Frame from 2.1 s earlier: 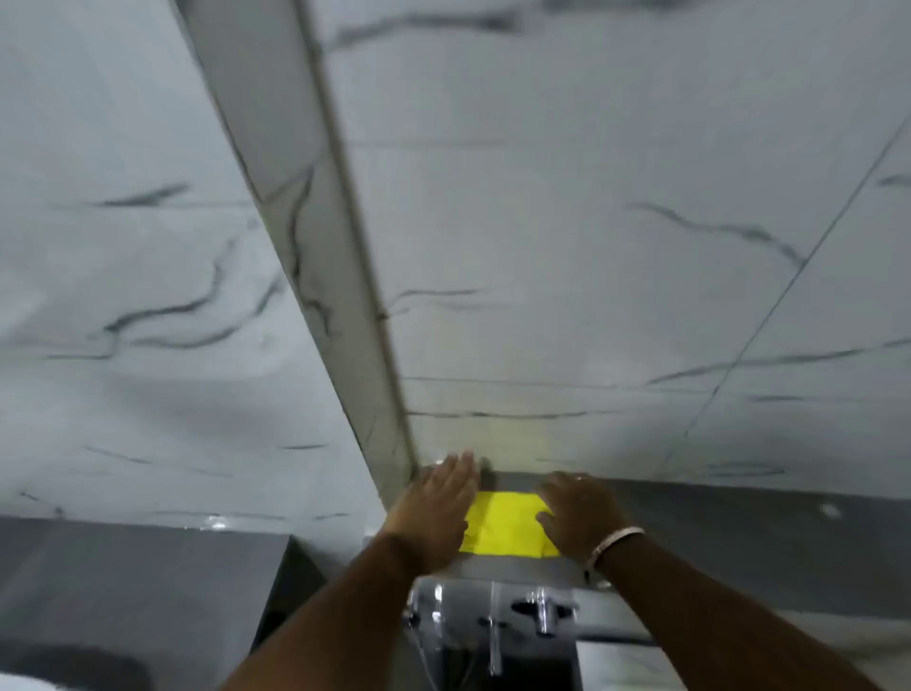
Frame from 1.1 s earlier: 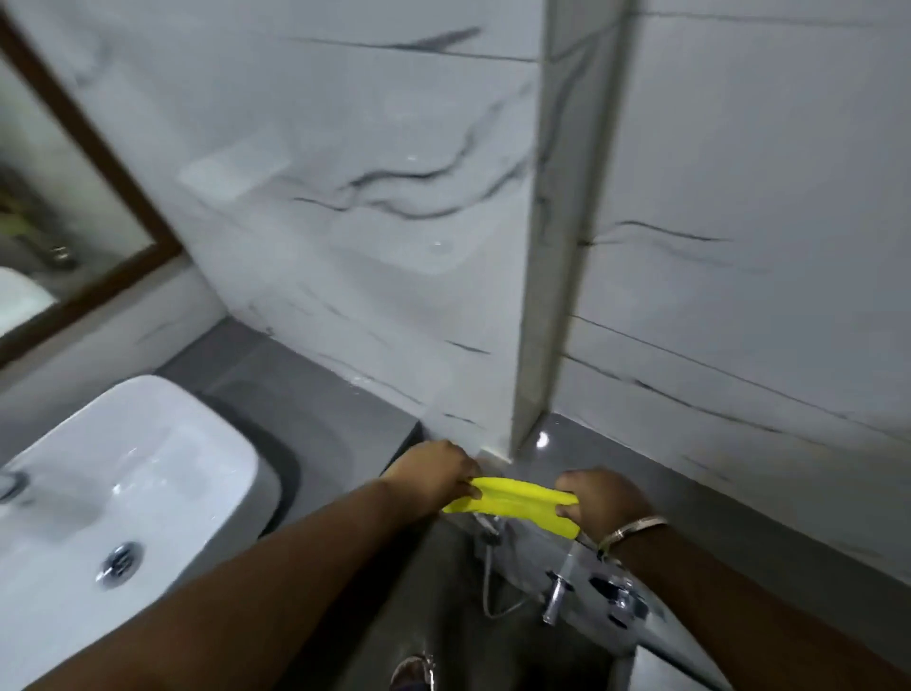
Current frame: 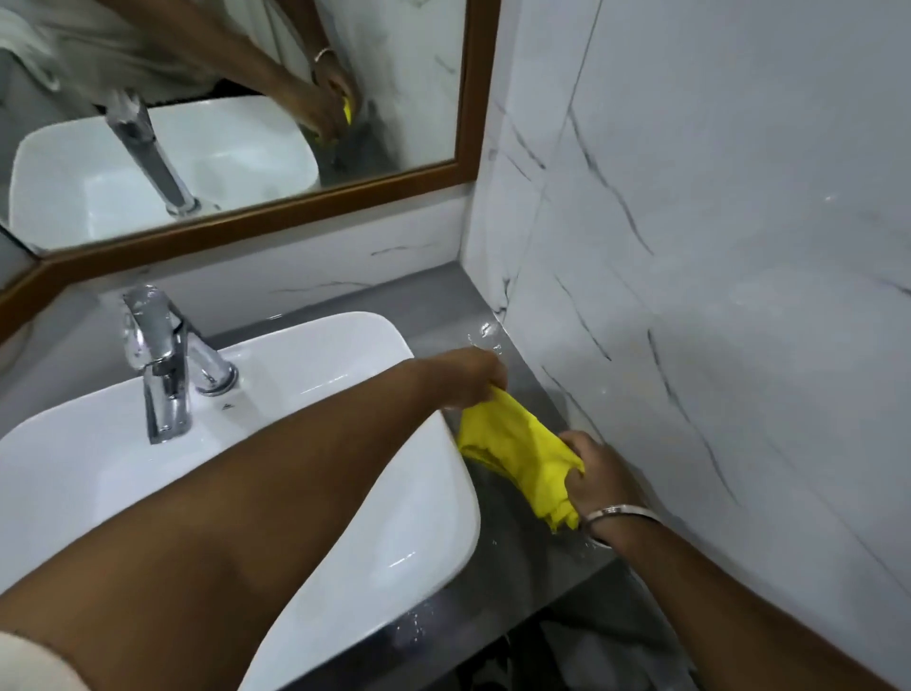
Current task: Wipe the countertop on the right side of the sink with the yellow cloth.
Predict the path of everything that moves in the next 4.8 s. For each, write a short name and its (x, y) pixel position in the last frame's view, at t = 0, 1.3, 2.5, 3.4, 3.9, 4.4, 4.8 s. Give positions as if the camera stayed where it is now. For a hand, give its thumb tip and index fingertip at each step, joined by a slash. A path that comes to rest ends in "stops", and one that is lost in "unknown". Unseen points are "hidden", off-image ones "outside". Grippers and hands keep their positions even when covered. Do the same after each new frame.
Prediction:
yellow cloth: (521, 453) (474, 377) (474, 416) (517, 443) (516, 455) (524, 502) (507, 466)
left hand: (486, 394)/(496, 391) (474, 463)/(444, 361) (476, 459)/(445, 361) (476, 459)/(448, 361) stops
right hand: (575, 471)/(555, 441) (468, 393)/(450, 367) (456, 435)/(447, 391) (510, 447)/(491, 411) (511, 482)/(492, 444) (516, 522)/(488, 483) (490, 510)/(478, 464)

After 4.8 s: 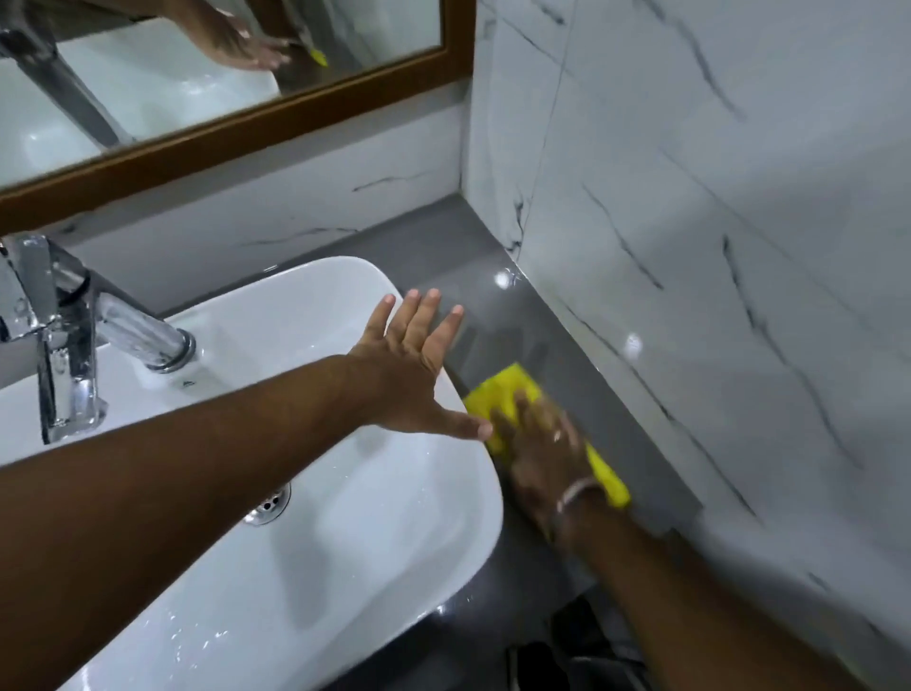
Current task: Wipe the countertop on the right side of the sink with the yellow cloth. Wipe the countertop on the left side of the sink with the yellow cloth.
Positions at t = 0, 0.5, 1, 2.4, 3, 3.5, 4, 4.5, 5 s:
yellow cloth: (530, 427) (547, 537) (526, 544) outside outside outside outside outside outside
left hand: (485, 432)/(454, 304) (370, 645)/(347, 520) outside/(108, 634) outside/(64, 640) outside/(67, 637) outside/(61, 639) outside outside outside
right hand: (513, 478)/(495, 427) (514, 576)/(492, 512) (497, 577)/(491, 522) outside outside (275, 657)/(304, 516) (285, 643)/(316, 517) outside/(170, 613) outside

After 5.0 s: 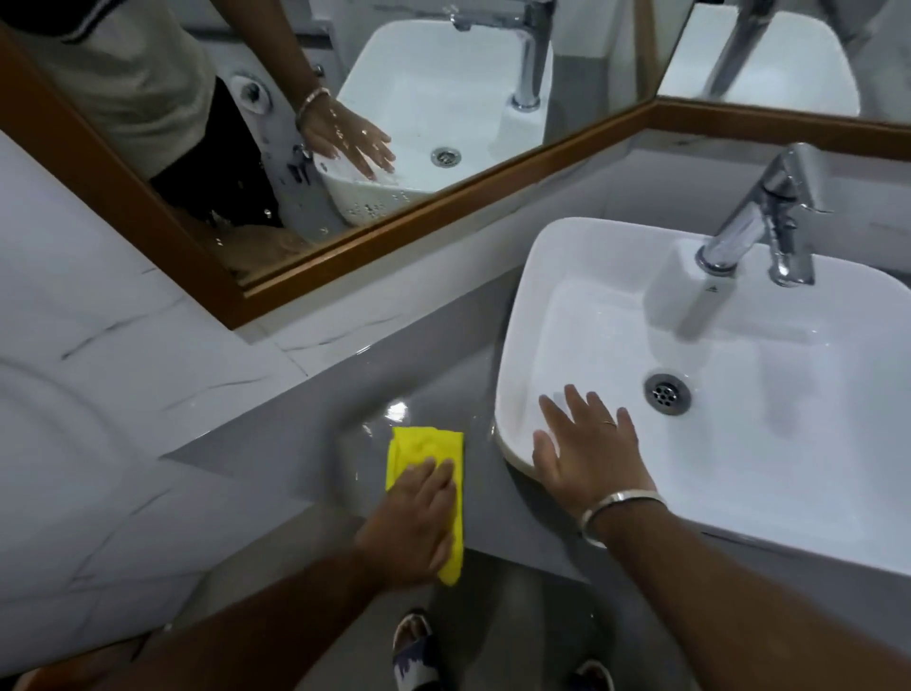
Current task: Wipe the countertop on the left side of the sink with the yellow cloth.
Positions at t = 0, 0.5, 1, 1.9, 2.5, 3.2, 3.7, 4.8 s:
yellow cloth: (427, 484) (444, 473) (459, 448) (297, 468) (429, 485) (463, 500) (441, 498) (522, 520)
left hand: (449, 532)/(450, 485) (471, 500)/(477, 439) (488, 441)/(477, 396) (318, 443)/(279, 432) (460, 494)/(432, 447) (473, 496)/(436, 454) (468, 474)/(410, 461) (486, 544)/(473, 496)
right hand: (542, 436)/(546, 399) (548, 438)/(547, 396) (548, 438)/(545, 404) (549, 438)/(547, 403) (550, 439)/(547, 399) (550, 442)/(547, 398) (546, 441)/(548, 396) (615, 576)/(586, 533)

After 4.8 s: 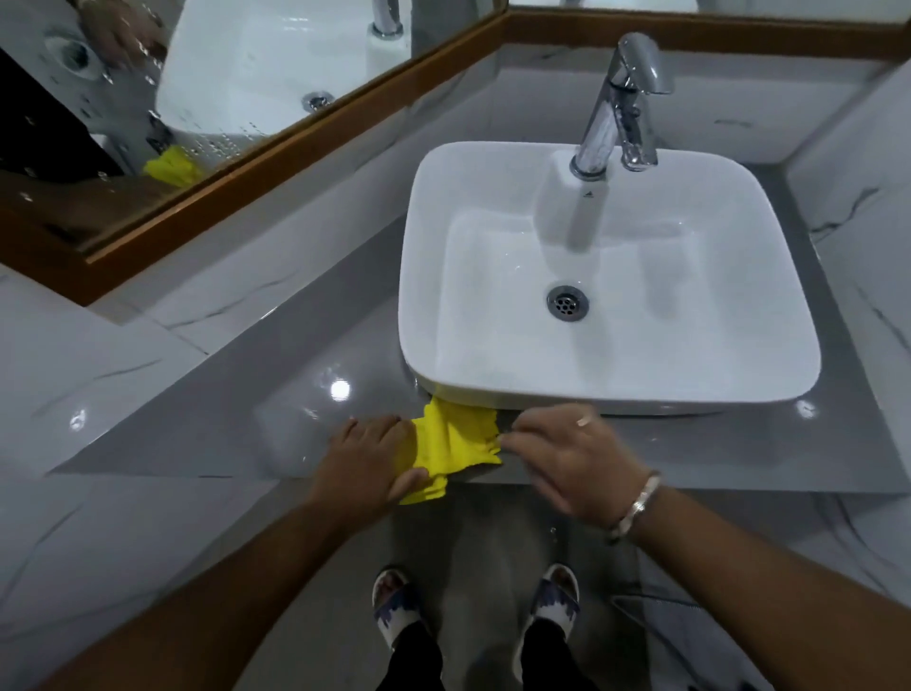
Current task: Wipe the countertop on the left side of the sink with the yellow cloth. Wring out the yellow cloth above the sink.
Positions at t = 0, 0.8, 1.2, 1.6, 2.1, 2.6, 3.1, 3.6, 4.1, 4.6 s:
yellow cloth: (448, 442) (259, 380) (415, 239) (704, 256) (749, 225) (693, 282) (618, 281) (607, 305) (673, 266) (659, 250)
left hand: (417, 470)/(400, 432) (238, 342)/(256, 322) (395, 141)/(425, 113) (564, 308)/(585, 199) (659, 302)/(666, 166) (637, 266)/(634, 253) (629, 308)/(611, 299) (596, 312)/(583, 295) (669, 227)/(630, 259) (645, 241)/(624, 204)
right hand: (528, 462)/(497, 431) (346, 450)/(376, 389) (450, 334)/(438, 287) (669, 279)/(688, 277) (740, 254)/(761, 256) (694, 311)/(690, 318) (631, 278)/(628, 267) (624, 321)/(608, 287) (718, 299)/(684, 242) (694, 220)/(687, 222)

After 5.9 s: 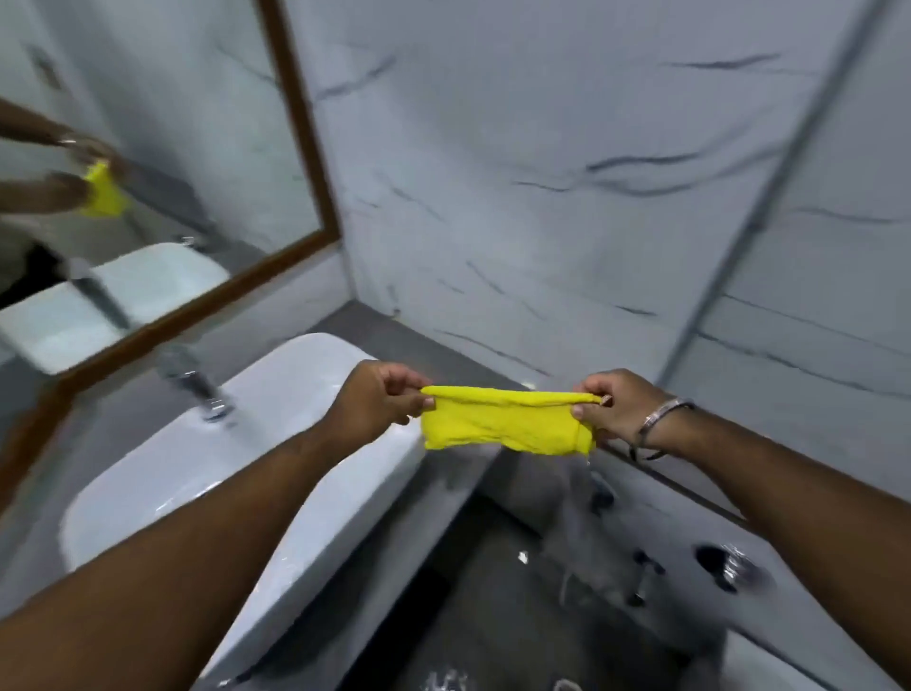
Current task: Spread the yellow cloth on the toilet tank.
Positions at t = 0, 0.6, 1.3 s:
yellow cloth: (507, 420) (873, 505) (812, 484)
left hand: (425, 406)/(425, 396) (745, 473)/(747, 426) (734, 469)/(737, 439)
right hand: (574, 413)/(579, 413) (907, 480)/(892, 477) (844, 460)/(830, 451)

